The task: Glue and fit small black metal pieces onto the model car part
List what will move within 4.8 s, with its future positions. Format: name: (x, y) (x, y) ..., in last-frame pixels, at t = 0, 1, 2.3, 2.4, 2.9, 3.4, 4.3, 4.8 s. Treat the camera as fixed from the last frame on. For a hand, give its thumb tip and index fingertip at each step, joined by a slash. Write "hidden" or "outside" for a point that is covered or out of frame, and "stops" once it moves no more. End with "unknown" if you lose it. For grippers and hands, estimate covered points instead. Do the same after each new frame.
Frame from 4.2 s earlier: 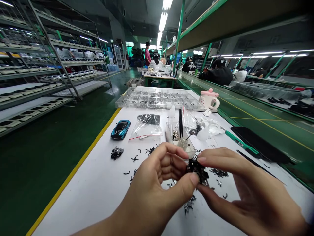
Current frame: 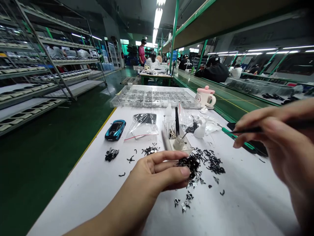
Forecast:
black and silver model car part: (188, 167) (192, 164) (191, 165) (191, 166) (193, 171) (193, 172) (193, 172) (191, 174)
left hand: (193, 166)/(186, 156) (192, 156)/(193, 144) (198, 140)/(189, 133) (199, 155)/(194, 143) (198, 165)/(194, 154) (199, 164)/(193, 155) (194, 160)/(191, 156) (194, 159)/(193, 160)
right hand: (268, 122)/(271, 128) (194, 174)/(185, 154) (196, 171)/(197, 170) (194, 172)/(196, 170) (194, 173)/(199, 178) (194, 170)/(198, 179) (195, 170)/(195, 177) (194, 171)/(198, 178)

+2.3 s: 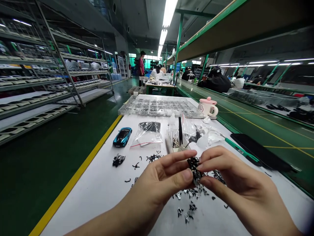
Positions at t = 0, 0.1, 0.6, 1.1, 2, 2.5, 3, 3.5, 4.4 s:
black and silver model car part: (194, 170) (195, 172) (196, 176) (196, 177) (196, 178) (194, 179) (201, 176) (197, 171) (198, 174)
left hand: (199, 148)/(193, 142) (200, 161)/(197, 152) (201, 170)/(197, 161) (201, 170)/(197, 162) (197, 166)/(195, 164) (197, 165)/(197, 167) (201, 173)/(203, 158) (195, 169)/(198, 156) (203, 176)/(200, 161)
right hand: (199, 176)/(199, 176) (197, 177)/(198, 176) (197, 178)/(201, 183) (197, 177)/(201, 184) (198, 176)/(198, 183) (197, 176)/(201, 183) (203, 191)/(204, 167) (203, 186)/(202, 161) (201, 182)/(204, 183)

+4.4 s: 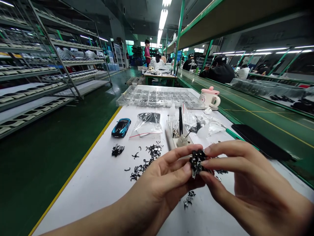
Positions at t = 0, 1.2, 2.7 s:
black and silver model car part: (198, 163) (211, 170) (223, 194)
left hand: (204, 164)/(201, 149) (211, 176)/(224, 155) (228, 200)/(222, 165)
right hand: (201, 170)/(204, 171) (209, 179)/(214, 181) (220, 191)/(245, 219)

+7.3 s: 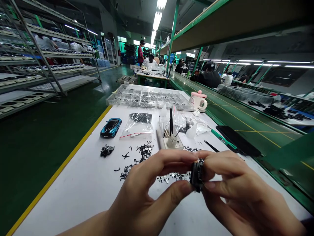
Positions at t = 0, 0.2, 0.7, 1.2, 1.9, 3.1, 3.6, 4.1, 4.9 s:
black and silver model car part: (197, 175) (196, 173) (197, 170) (188, 160) (193, 168) (183, 161) (186, 161) (188, 160) (187, 167)
green utility knife: (223, 139) (223, 139) (223, 139) (223, 139) (220, 132) hidden (216, 145) (220, 146) (220, 149)
small black and silver metal piece: hidden hidden (207, 180) (207, 188) (216, 181) stops
left hand: (192, 183)/(200, 161) (191, 179)/(199, 160) (193, 174)/(198, 157) (187, 154)/(187, 144) (191, 160)/(192, 147) (190, 168)/(188, 148) unknown
right hand: (211, 178)/(210, 201) (209, 181)/(210, 202) (212, 178)/(218, 192) (214, 183)/(213, 192) (216, 135)/(217, 133) (196, 168)/(188, 185) (191, 166)/(194, 184) (189, 166)/(195, 181) (195, 168)/(186, 173)

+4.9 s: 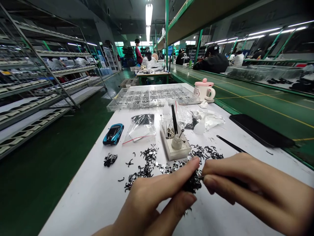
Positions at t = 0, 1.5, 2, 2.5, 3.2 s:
black and silver model car part: (193, 182) (193, 176) hidden hidden (183, 175)
left hand: (199, 188)/(203, 165) (200, 179)/(195, 154) unknown
right hand: (205, 182)/(194, 186) (207, 168)/(226, 204) outside (274, 83)/(260, 115) (204, 124)/(206, 117)

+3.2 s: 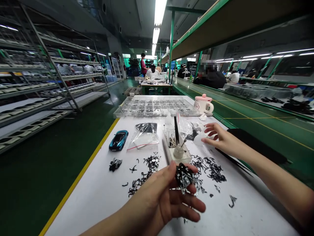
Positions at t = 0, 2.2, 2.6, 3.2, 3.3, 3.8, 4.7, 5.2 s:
black and silver model car part: (185, 178) (198, 198) (193, 191) (185, 181) (184, 179) (187, 171) (195, 185) (193, 182)
white glue bottle: (200, 139) hidden (241, 147) (217, 136) (217, 139) stops
thin applicator stick: (183, 143) (183, 143) (183, 143) (183, 143) (183, 143) (180, 143) (248, 184) (249, 181)
left hand: (177, 162)/(192, 172) (193, 176)/(210, 191) (195, 172)/(203, 188) (185, 145)/(196, 150) (181, 154)/(191, 156) (183, 164)/(192, 159) (192, 175)/(198, 168) (188, 173)/(196, 166)

